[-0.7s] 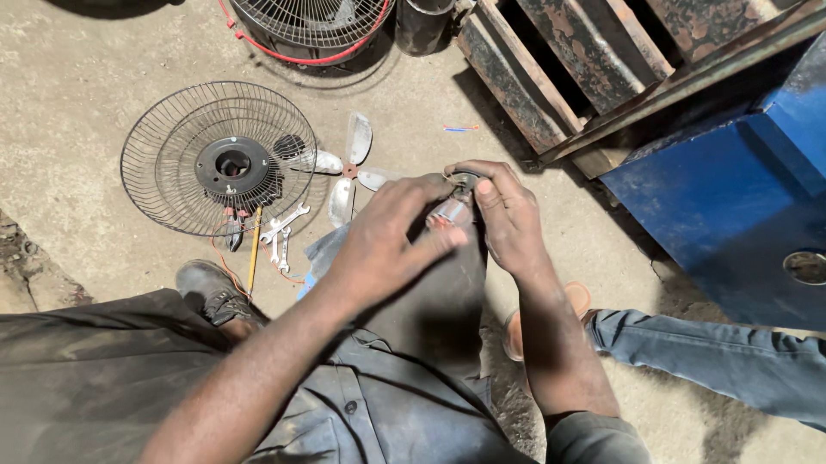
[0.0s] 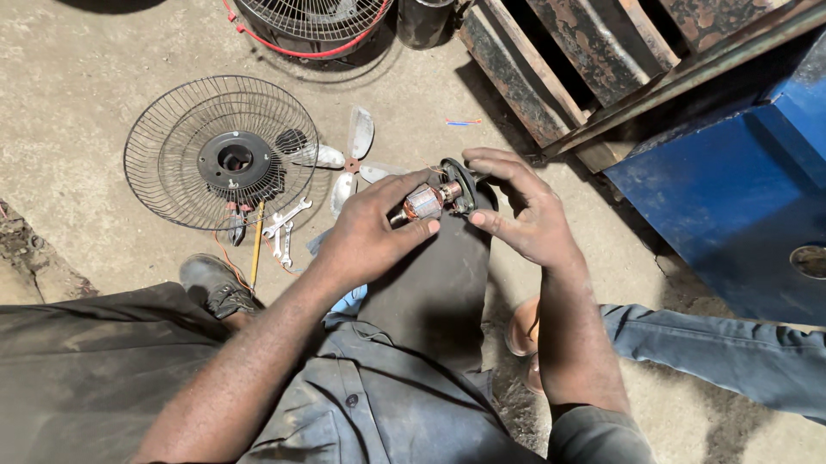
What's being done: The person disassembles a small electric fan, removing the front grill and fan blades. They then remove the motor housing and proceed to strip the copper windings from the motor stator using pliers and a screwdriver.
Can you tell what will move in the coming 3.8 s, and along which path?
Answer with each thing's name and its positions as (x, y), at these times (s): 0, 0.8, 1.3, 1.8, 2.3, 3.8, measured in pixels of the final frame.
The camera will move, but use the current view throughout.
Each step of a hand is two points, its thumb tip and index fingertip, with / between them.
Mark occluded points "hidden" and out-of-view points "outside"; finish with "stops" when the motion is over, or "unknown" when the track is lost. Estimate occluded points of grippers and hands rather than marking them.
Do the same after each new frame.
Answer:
motor rotor with black end cap and wires: (439, 197) (467, 213) (462, 202) (449, 182) (464, 181) (467, 184)
left hand: (432, 228)/(427, 172) (454, 203)/(448, 175) (458, 176)/(457, 172) (438, 152)/(432, 139) (455, 152)/(449, 143) (469, 151)/(466, 142)
right hand: (469, 221)/(472, 168) (481, 194)/(486, 163) (482, 181)/(486, 158) (467, 154)/(483, 128) (471, 147)/(482, 132) (472, 162)/(480, 147)

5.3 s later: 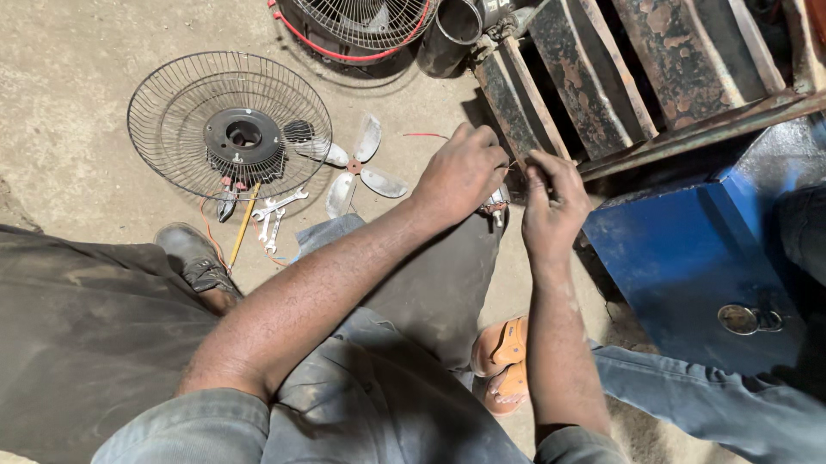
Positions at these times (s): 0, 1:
right hand: (529, 166)/(532, 153) (508, 171)/(517, 162)

